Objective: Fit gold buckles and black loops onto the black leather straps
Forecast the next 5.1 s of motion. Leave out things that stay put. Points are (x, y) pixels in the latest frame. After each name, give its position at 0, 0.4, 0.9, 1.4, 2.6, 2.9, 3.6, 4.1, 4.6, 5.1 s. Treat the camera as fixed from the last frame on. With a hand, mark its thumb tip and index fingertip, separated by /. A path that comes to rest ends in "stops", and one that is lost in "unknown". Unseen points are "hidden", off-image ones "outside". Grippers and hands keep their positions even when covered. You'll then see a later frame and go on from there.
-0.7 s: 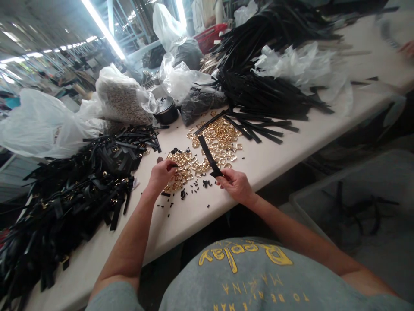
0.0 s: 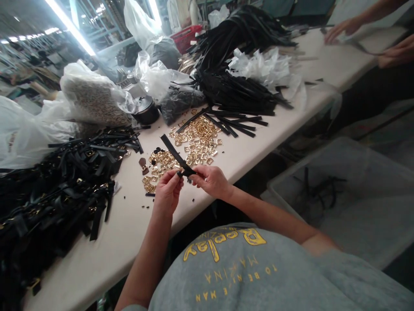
black leather strap: (178, 158) (179, 163) (185, 169) (186, 168) (190, 162) (186, 164) (183, 164) (183, 167) (174, 171) (170, 173)
left hand: (179, 174)/(177, 172) (182, 177)/(179, 174) (188, 177)/(186, 174) (191, 179)/(189, 173) (197, 178)/(193, 171) (198, 178)/(195, 176) (195, 176)/(193, 178) (186, 171)/(185, 170) (186, 173)/(184, 175) (185, 177)/(186, 172)
right hand: (189, 176)/(191, 179) (191, 182)/(196, 186) (195, 184)/(197, 188) (195, 180)/(200, 185) (197, 177)/(195, 180) (197, 179)/(193, 180) (198, 179)/(193, 179) (197, 177)/(195, 179) (193, 175)/(193, 179) (193, 178)/(192, 183)

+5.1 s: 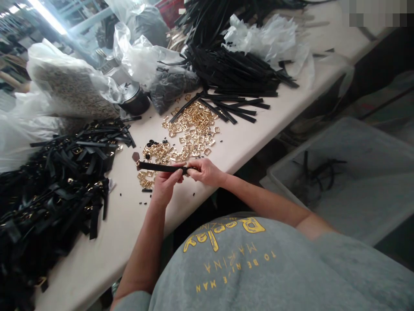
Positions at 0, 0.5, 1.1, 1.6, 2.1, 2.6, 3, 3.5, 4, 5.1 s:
black leather strap: (164, 168) (168, 164) (121, 175) hidden hidden hidden hidden hidden hidden hidden
black leather strap: hidden hidden hidden hidden hidden hidden (189, 167) (201, 176) (201, 178) (208, 189)
left hand: (181, 171)/(182, 166) (187, 171)/(186, 166) (133, 173)/(138, 168) unknown
right hand: (189, 172)/(188, 176) (187, 172)/(186, 176) (188, 160)/(189, 160) (185, 169)/(184, 171) (216, 121)/(215, 118) (223, 109)/(224, 111) (215, 163)/(218, 169) (213, 178)/(209, 174) (199, 181)/(198, 179) (205, 188)/(211, 197)

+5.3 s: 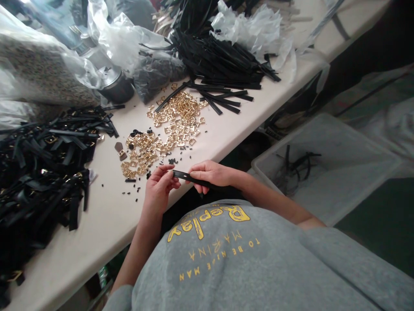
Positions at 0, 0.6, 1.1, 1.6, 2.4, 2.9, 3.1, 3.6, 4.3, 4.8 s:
black leather strap: (194, 180) (188, 175) (181, 181) (181, 180) (178, 171) (184, 173) (181, 173) (179, 171) (181, 156) (181, 155)
left hand: (173, 172)/(172, 168) (172, 177)/(174, 178) (173, 185)/(174, 185) (147, 177)/(148, 177) (171, 173)/(168, 170) (179, 176)/(179, 173) (187, 178)/(184, 176) (170, 171)/(168, 173) (124, 152)/(125, 152) (124, 149)/(123, 150)
right hand: (187, 175)/(189, 184) (190, 179)/(183, 178) (180, 183)/(179, 183) (184, 180)/(185, 183) (181, 172)/(184, 175) (184, 174)/(182, 173) (184, 173)/(177, 162) (183, 171)/(189, 175) (186, 158)/(190, 164) (186, 159)/(189, 165)

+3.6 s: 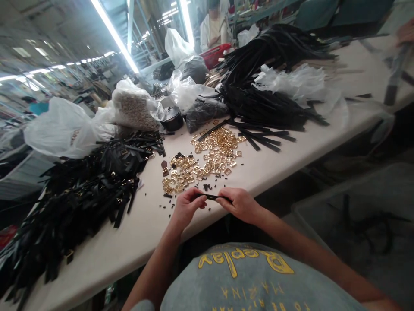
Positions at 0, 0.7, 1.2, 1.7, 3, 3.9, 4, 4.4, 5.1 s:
black leather strap: (213, 198) (217, 183) (217, 183) (217, 184) (207, 185) (212, 185) (213, 184) (216, 188) (218, 185)
gold buckle: hidden hidden hidden hidden (199, 177) (215, 186) (216, 187) (215, 188) (219, 188)
left hand: (206, 196)/(203, 197) (167, 170)/(167, 170) (168, 167)/(166, 168) (168, 169)/(166, 169) (199, 178)/(199, 174) (208, 185)/(210, 178) (210, 185)/(211, 179) (214, 186)/(211, 181) (217, 187)/(212, 185)
right hand: (217, 199)/(222, 204) (221, 187)/(223, 194) (221, 187)/(223, 194) (221, 188)/(223, 195) (211, 189)/(207, 185) (217, 190)/(215, 191) (217, 190)/(215, 191) (217, 193)/(215, 196) (218, 188)/(225, 198)

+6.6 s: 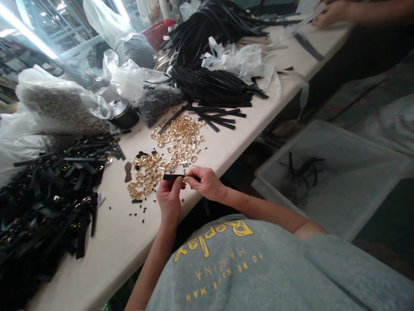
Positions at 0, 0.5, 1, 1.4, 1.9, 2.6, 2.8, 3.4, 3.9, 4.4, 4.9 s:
black leather strap: (180, 177) (184, 176) (191, 185) (186, 187) (180, 182) (177, 160) (175, 150) (164, 166) (161, 163) (168, 161) (168, 163)
gold buckle: (184, 177) (184, 181) (184, 185) (184, 188) (179, 179) hidden hidden hidden hidden hidden hidden
left hand: (180, 178)/(178, 179) (185, 181)/(178, 179) (186, 187)/(186, 179) (183, 189)/(182, 186) (179, 182)/(179, 183) (180, 176)/(179, 175) (182, 177)/(182, 177) (182, 178)/(183, 176) (181, 174)/(182, 173) (138, 167)/(136, 171) (144, 165)/(143, 169)
right hand: (185, 179)/(188, 183) (186, 177)/(191, 180) (190, 186)/(192, 189) (187, 186)/(194, 190) (179, 172)/(184, 172) (177, 174)/(174, 174) (176, 172)/(176, 174) (181, 181)/(180, 185) (180, 176)/(181, 177) (179, 176)/(185, 176) (180, 170)/(186, 170)

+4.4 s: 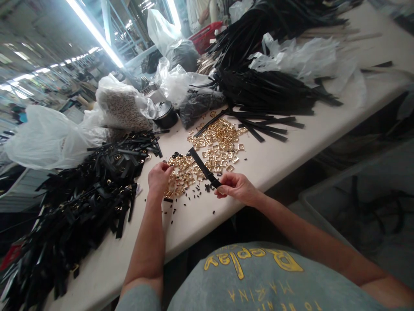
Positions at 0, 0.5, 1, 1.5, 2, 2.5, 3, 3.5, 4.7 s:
black leather strap: (205, 169) (205, 171) (208, 174) (208, 173) (210, 175) (213, 176) (216, 179) (214, 175) (205, 177)
left hand: (173, 168)/(171, 171) (180, 167)/(178, 171) (208, 183)/(205, 185) (210, 184)/(206, 185) (214, 186)/(210, 180) (218, 186)/(213, 180) (219, 186)/(215, 181) (219, 187)/(217, 182) (208, 177)/(204, 179)

